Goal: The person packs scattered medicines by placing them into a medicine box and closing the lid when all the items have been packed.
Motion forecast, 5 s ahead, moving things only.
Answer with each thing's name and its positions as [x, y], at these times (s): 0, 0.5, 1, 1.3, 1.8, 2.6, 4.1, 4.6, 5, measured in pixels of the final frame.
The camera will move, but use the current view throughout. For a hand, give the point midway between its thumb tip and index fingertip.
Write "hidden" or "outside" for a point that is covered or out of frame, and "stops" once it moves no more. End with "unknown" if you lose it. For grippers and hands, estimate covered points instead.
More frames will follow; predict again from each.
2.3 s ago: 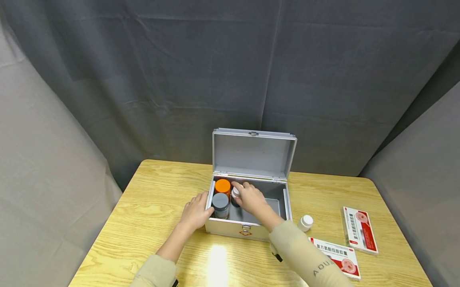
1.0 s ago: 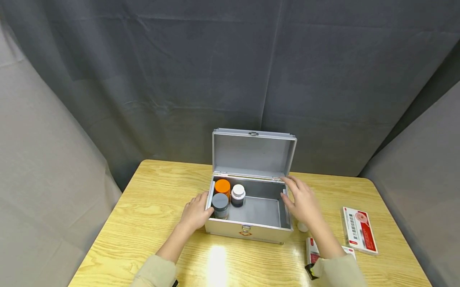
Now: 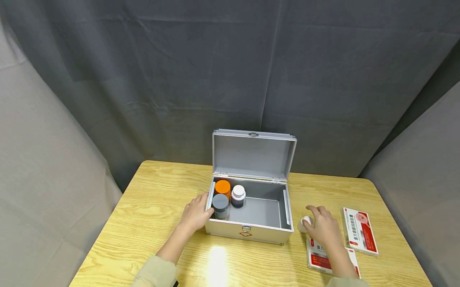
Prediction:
small white medicine bottle: [305, 225] [305, 224] [305, 224] [305, 224] [309, 215] [297, 195] [242, 200] [237, 206] [235, 211]
right hand: [310, 211] [309, 217] [309, 217] [309, 217] [314, 208] [300, 190] [246, 198] [241, 203] [240, 207]

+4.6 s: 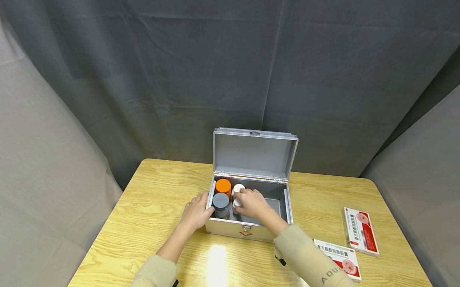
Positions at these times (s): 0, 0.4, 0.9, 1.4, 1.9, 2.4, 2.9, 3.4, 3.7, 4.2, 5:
right hand: [241, 202] [241, 206] [240, 208] [238, 206] [245, 199] [259, 195] [289, 201] [315, 223] [319, 241] [321, 254] [323, 253]

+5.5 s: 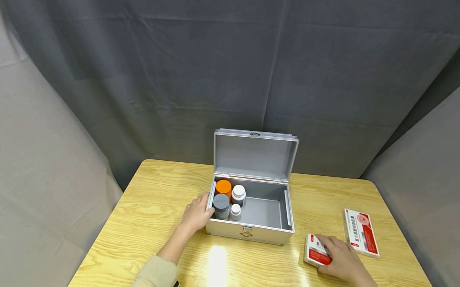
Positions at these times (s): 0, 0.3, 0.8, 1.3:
red and white medicine carton: [327, 254] [324, 244] [318, 218] [294, 199]
right hand: [321, 249] [318, 239] [313, 213] [290, 196]

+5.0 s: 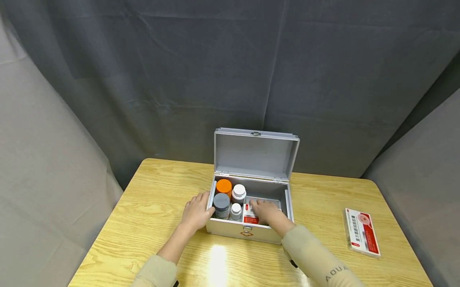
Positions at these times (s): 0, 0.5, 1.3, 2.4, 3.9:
right hand: [259, 214] [258, 202] [299, 188] [361, 214] [363, 233]

